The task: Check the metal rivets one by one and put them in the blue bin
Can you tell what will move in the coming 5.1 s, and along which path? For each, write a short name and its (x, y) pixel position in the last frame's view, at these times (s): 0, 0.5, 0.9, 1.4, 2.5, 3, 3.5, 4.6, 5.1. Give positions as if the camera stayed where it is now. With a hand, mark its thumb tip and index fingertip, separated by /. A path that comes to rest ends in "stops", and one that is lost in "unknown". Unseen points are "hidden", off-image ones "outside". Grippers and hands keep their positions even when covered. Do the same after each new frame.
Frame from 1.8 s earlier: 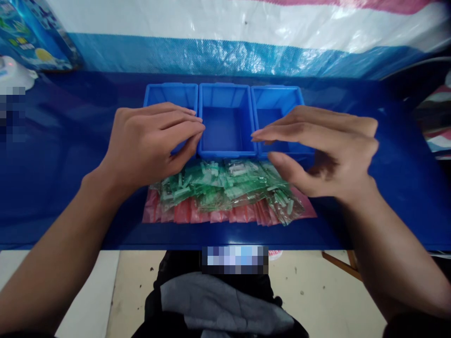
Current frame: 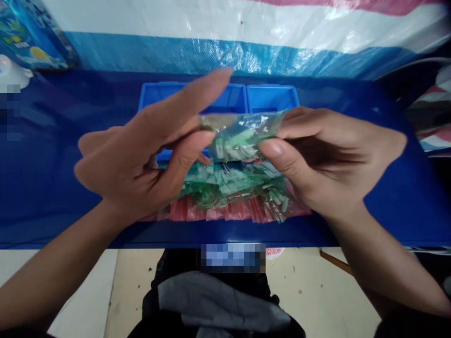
small green bag of rivets: (242, 136) (236, 119) (245, 133) (270, 127) (267, 140) stops
small green bag of rivets: hidden hidden hidden hidden (243, 179) (247, 155) (265, 109) (245, 142) (296, 105)
left hand: (192, 149)/(240, 111) (208, 129)/(207, 135) (225, 146)/(233, 86) (188, 106)/(203, 91) (205, 162)/(213, 148) (228, 155)/(247, 149) (208, 140)/(231, 81) (215, 147)/(220, 170) (190, 114)/(217, 138)
right hand: (262, 143)/(258, 152) (276, 149)/(265, 129) (269, 150)/(255, 132) (279, 120)/(278, 110) (268, 182)/(263, 176) (270, 139)/(261, 117) (270, 145)/(265, 154) unknown

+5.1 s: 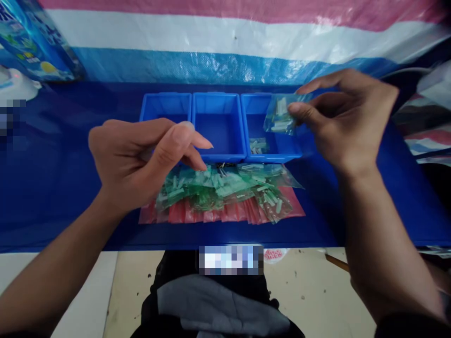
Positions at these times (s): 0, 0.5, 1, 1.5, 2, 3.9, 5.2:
small green bag of rivets: (283, 114) (255, 126) (255, 126) (255, 126) (255, 126) hidden hidden
small green bag of rivets: hidden hidden hidden hidden (232, 176) (229, 138) (258, 126)
left hand: (186, 125)/(210, 145) (195, 130)/(211, 146) (200, 133)/(209, 152) (202, 140)/(211, 126) (204, 153)/(214, 141) (218, 157)/(227, 121) (188, 122)/(202, 114)
right hand: (280, 106)/(294, 89) (268, 130)/(262, 135) (260, 139)/(251, 141) (236, 197)/(229, 181) (235, 177)/(218, 171) (250, 161)/(251, 137) (261, 124)/(257, 115)

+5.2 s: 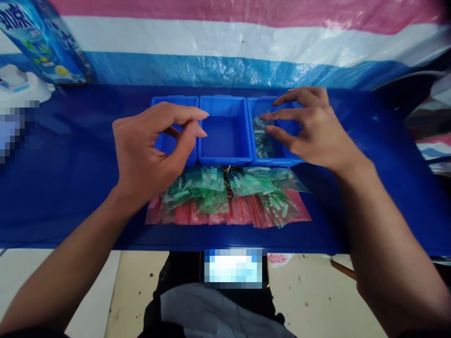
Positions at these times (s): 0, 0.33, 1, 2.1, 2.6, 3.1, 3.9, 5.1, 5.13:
left hand: (198, 126)/(213, 119) (197, 123)/(214, 119) (200, 126)/(213, 125) (201, 130)/(215, 128) (198, 130)/(213, 125) (199, 130)/(213, 126) (201, 132)/(216, 128) (203, 166)/(221, 149) (203, 166)/(220, 149)
right hand: (269, 127)/(264, 118) (266, 142)/(257, 138) (252, 134)/(263, 125) unknown

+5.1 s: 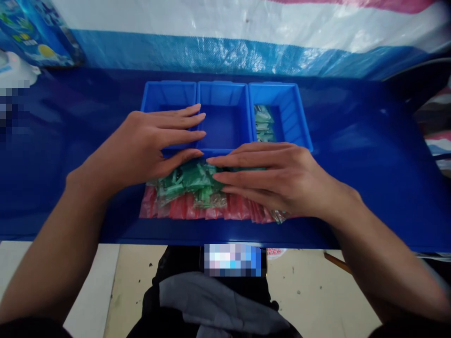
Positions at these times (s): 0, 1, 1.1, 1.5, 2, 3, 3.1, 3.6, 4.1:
small green bag of rivets: (202, 174) (236, 113) (241, 121) (230, 150) (235, 132) (268, 119) (268, 119) hidden hidden
small green bag of rivets: hidden hidden hidden hidden hidden (258, 173) (258, 173) (247, 148) (239, 127)
right hand: (230, 188)/(220, 185) (254, 140)/(252, 119) (250, 141)/(252, 140) (249, 153)/(238, 103) (261, 137)/(258, 112) (271, 156)/(258, 150) (266, 167)/(257, 160) (266, 137)/(266, 110) (255, 148)/(253, 137)

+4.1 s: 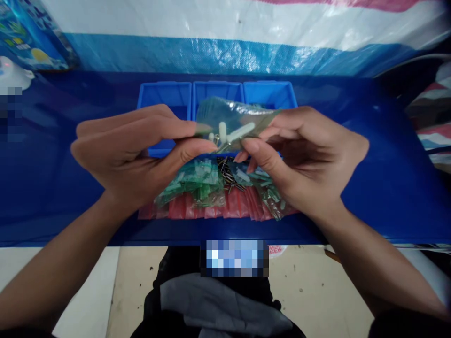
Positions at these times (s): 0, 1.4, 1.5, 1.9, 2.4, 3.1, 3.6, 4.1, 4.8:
small green bag of rivets: (233, 125) (287, 101) (280, 115) (272, 122) (265, 123) (265, 123) (265, 123) hidden hidden
small green bag of rivets: hidden hidden hidden hidden (197, 173) (193, 176) (205, 159) (237, 118) hidden
left hand: (214, 161)/(186, 140) (193, 112)/(205, 91) (192, 111)/(203, 94) (187, 108)/(194, 93) (187, 111)/(194, 99) (202, 162)/(218, 148) (199, 147)/(220, 118) (215, 126)/(226, 118) unknown
right hand: (249, 145)/(246, 134) (287, 97)/(289, 74) (287, 106)/(282, 91) (284, 113)/(276, 97) (262, 135)/(264, 118) (217, 194)/(204, 179) (230, 154)/(221, 164) (259, 123)/(250, 92) (262, 137)/(260, 79)

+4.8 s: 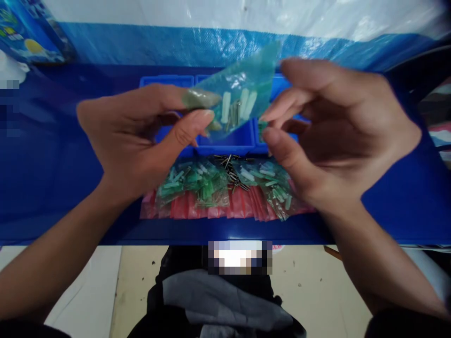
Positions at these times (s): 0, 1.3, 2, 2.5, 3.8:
small green bag of rivets: hidden hidden (197, 177) (218, 171) (239, 132)
right hand: (272, 135)/(276, 70) (274, 117)/(268, 114) (223, 188)/(207, 178) (242, 160)/(230, 176) (264, 150)/(258, 127)

